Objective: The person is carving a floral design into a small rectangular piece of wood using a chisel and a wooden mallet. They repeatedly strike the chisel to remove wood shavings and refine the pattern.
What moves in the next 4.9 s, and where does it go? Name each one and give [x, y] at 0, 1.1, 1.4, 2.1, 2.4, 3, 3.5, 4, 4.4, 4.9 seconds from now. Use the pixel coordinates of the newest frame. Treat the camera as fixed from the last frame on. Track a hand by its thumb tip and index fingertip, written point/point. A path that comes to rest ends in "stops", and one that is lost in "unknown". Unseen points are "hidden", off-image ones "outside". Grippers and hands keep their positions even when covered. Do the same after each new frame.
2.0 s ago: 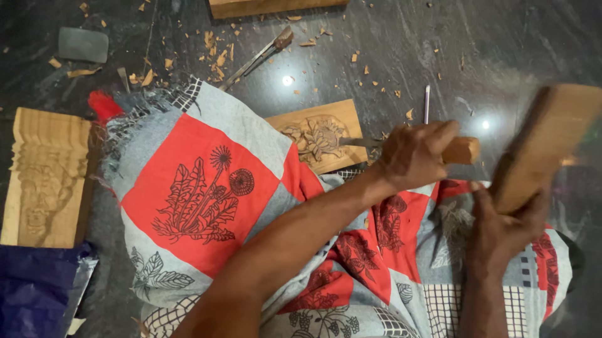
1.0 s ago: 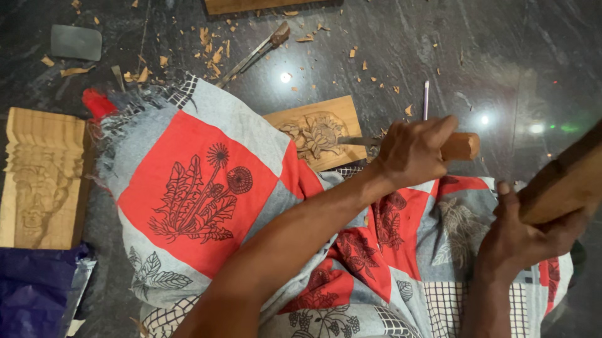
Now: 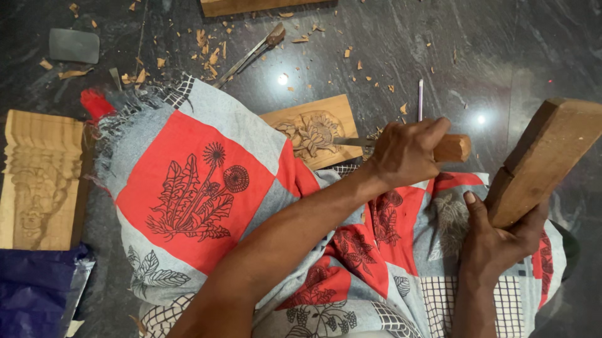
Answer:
wooden-handled chisel: [403, 145] [389, 157] [414, 140] [405, 134] [398, 119] [400, 116] [340, 37] [372, 51] [373, 61] [379, 70]
wooden block mallet: [540, 164] [475, 187] [529, 189] [550, 172] [545, 153] [516, 109] [518, 127] stops
left hand: [436, 151]/[438, 136] [425, 168]/[426, 153] [470, 151]/[455, 125] [454, 140]/[445, 118] [442, 117]/[433, 95] [445, 115]/[438, 96] outside [419, 22]/[403, 30] [417, 38]/[404, 44] [426, 53]/[423, 46]
right hand: [467, 196]/[529, 184] [431, 222]/[488, 201] [457, 214]/[496, 207] [476, 190]/[524, 190] [480, 184]/[539, 176] [477, 160]/[532, 132] [463, 163]/[489, 156] stops

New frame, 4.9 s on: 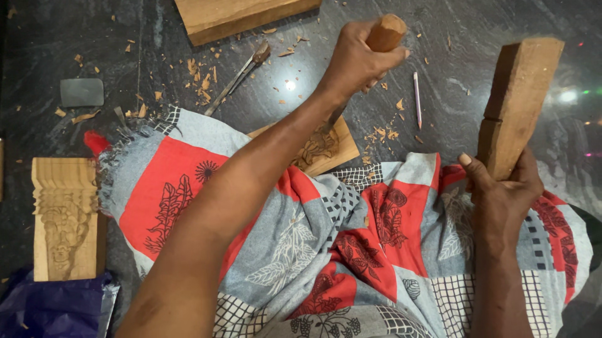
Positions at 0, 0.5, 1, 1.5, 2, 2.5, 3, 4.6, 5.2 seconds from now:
wooden-handled chisel: [362, 73] [358, 68] [368, 74] [374, 69] [376, 72] [311, 46] [322, 59] [339, 59] [295, 51]
wooden block mallet: [517, 110] [510, 111] [478, 50] [516, 32] [488, 44] [470, 95] [476, 91] hidden [464, 79]
left hand: [405, 50]/[402, 44] [399, 43]/[392, 43] [403, 60]/[405, 48] [409, 56]/[405, 42] [409, 60]/[408, 44] outside/[323, 9] [351, 3]/[338, 25] [368, 29]/[359, 29] outside/[298, 7]
right hand: [464, 156]/[491, 139] [461, 160]/[493, 140] [462, 102]/[508, 62] [464, 77]/[508, 24] [448, 83]/[501, 35] [438, 144]/[475, 114] [441, 142]/[479, 110] unknown

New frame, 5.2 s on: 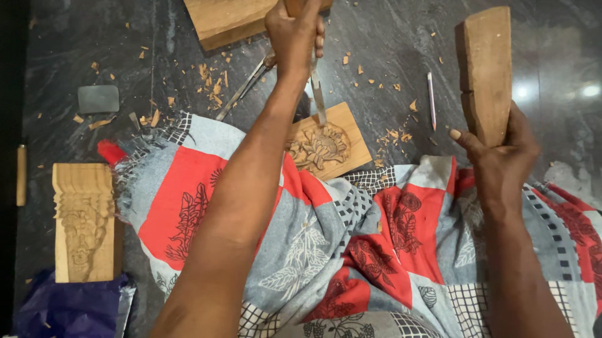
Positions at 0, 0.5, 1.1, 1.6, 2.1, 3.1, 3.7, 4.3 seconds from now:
wooden-handled chisel: [309, 56] [310, 57] [328, 60] [328, 56] [328, 57] [304, 55] stops
wooden block mallet: [486, 79] [475, 76] [502, 30] hidden hidden [467, 78] [462, 78] [456, 81]
left hand: outside/[312, 13] outside/[317, 17] [353, 8]/[340, 18] [346, 11]/[337, 19] [350, 14]/[341, 20] outside/[306, 15] outside/[310, 20] [319, 1]/[311, 21]
right hand: [454, 132]/[493, 97] [444, 131]/[486, 92] [460, 75]/[502, 31] unknown

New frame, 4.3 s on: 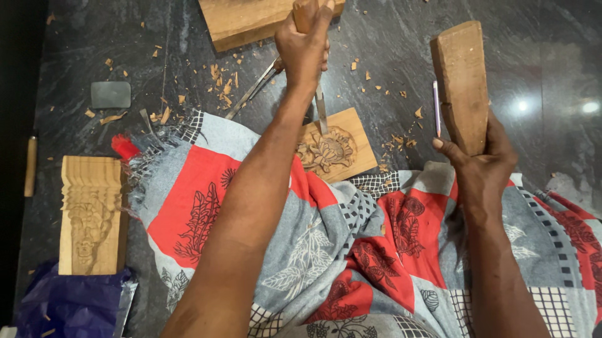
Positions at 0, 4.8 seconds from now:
wooden-handled chisel: [314, 62] [333, 67]
left hand: [330, 7]/[320, 26] [350, 22]/[348, 29]

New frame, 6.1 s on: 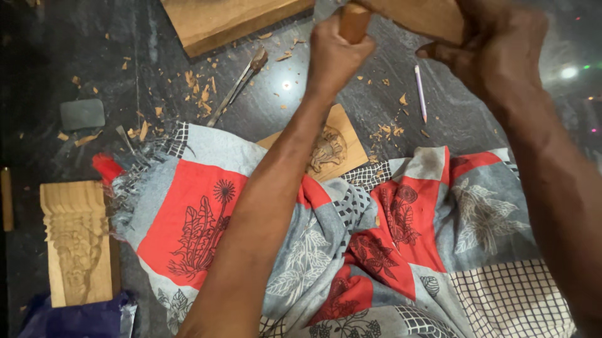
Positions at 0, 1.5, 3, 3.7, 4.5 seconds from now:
wooden-handled chisel: [337, 66] [336, 59] [313, 57] [308, 57] [299, 54]
wooden block mallet: [419, 15] [466, 37] [395, 102] stops
left hand: [366, 31]/[357, 24] [368, 26]/[359, 23] outside/[318, 9] outside/[311, 11] outside/[293, 11]
right hand: [427, 46]/[456, 3] [452, 87]/[485, 43] [391, 141]/[415, 136] stops

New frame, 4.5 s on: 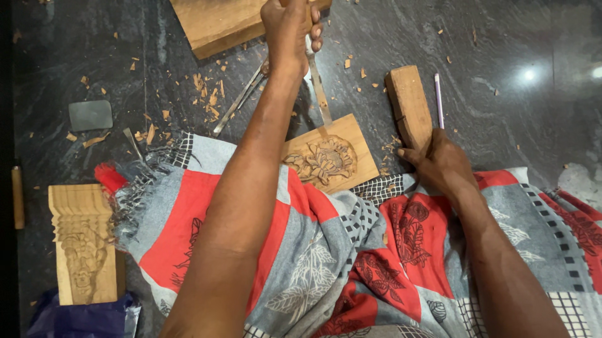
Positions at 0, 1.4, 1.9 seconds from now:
wooden-handled chisel: [309, 54] [319, 66] [321, 67]
left hand: outside/[305, 8] outside/[325, 24] [338, 2]/[332, 26]

